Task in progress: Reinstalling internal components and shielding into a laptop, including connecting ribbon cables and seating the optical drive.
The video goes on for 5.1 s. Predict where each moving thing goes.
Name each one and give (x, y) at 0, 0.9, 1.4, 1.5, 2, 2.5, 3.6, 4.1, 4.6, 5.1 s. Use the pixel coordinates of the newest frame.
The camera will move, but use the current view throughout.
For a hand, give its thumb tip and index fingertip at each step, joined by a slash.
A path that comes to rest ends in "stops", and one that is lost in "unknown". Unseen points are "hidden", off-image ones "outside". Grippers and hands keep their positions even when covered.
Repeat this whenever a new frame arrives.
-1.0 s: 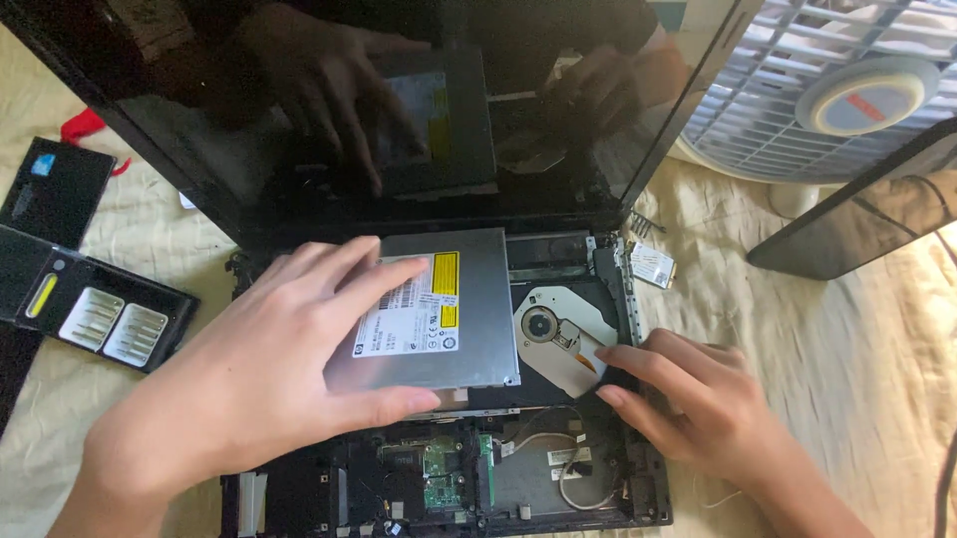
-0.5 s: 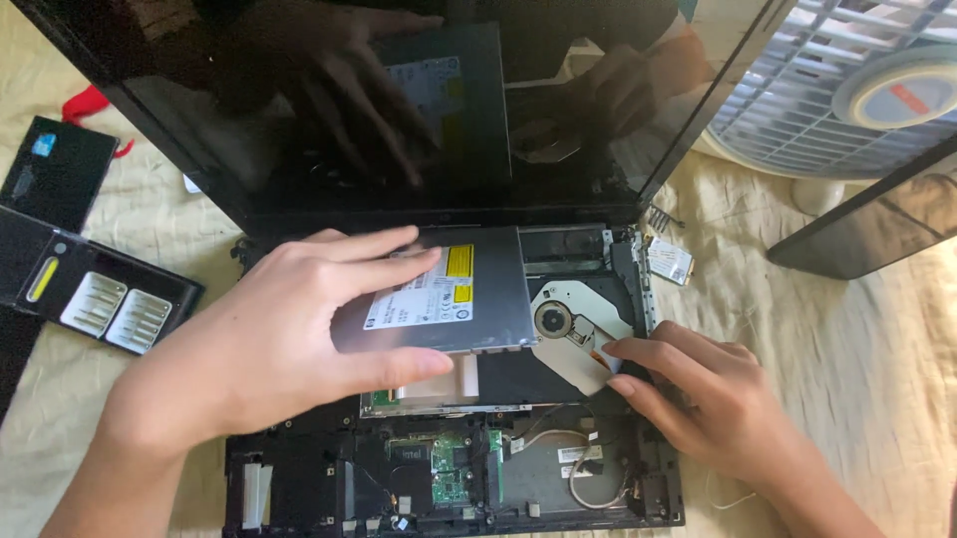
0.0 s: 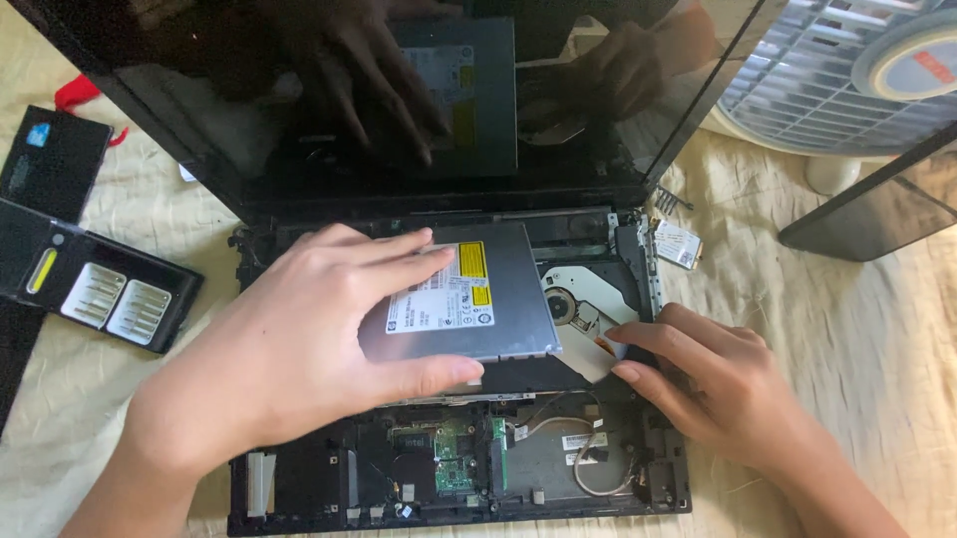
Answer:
silver optical drive cover with label: (455, 294) (446, 323) (448, 334) (452, 344) (449, 355) (437, 361) (445, 353) stops
black optical drive body with silver spindle plate: (577, 320) (575, 326) (575, 329) (575, 331) (572, 336) (568, 337) (564, 336) stops
small white-handled screwdriver: hidden hidden hidden hidden hidden hidden hidden hidden (658, 339) (573, 428)
left hand: (473, 378)/(438, 257) (464, 410)/(417, 287) (471, 423)/(417, 294) (474, 436)/(418, 300) (462, 461)/(491, 341) (446, 472)/(472, 358) (424, 430)/(480, 379) (449, 443)/(480, 403) (454, 445)/(464, 396) (443, 450)/(469, 406)
right hand: (620, 364)/(617, 339) (617, 363)/(617, 338) (601, 379)/(612, 332) (601, 379)/(613, 334) (599, 385)/(610, 336) (599, 385)/(610, 336) (591, 384)/(604, 336) (591, 382)/(607, 336) (587, 380)/(608, 331) (541, 403)/(537, 402)

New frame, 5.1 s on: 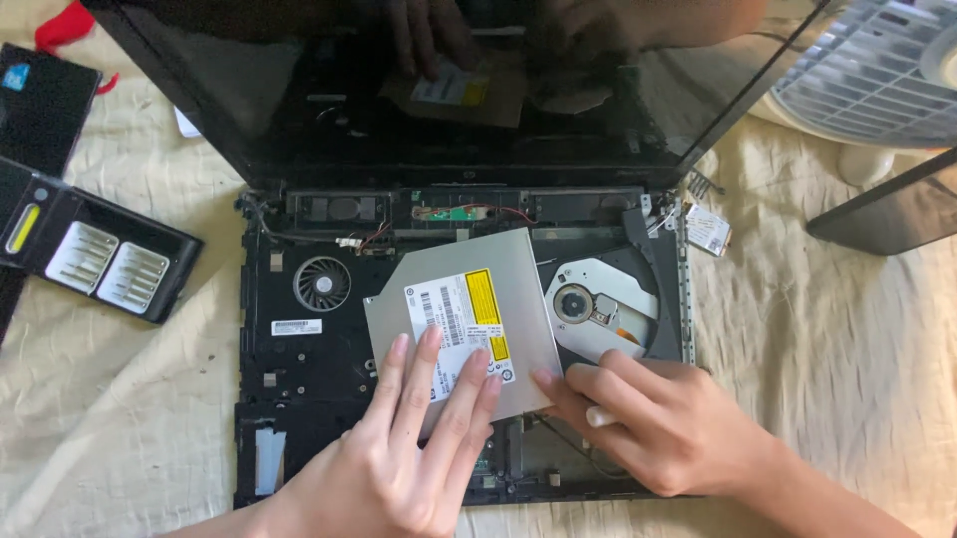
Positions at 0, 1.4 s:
small white-handled screwdriver: (601, 415) (592, 379)
right hand: (567, 387)/(564, 386) (553, 384)/(537, 340)

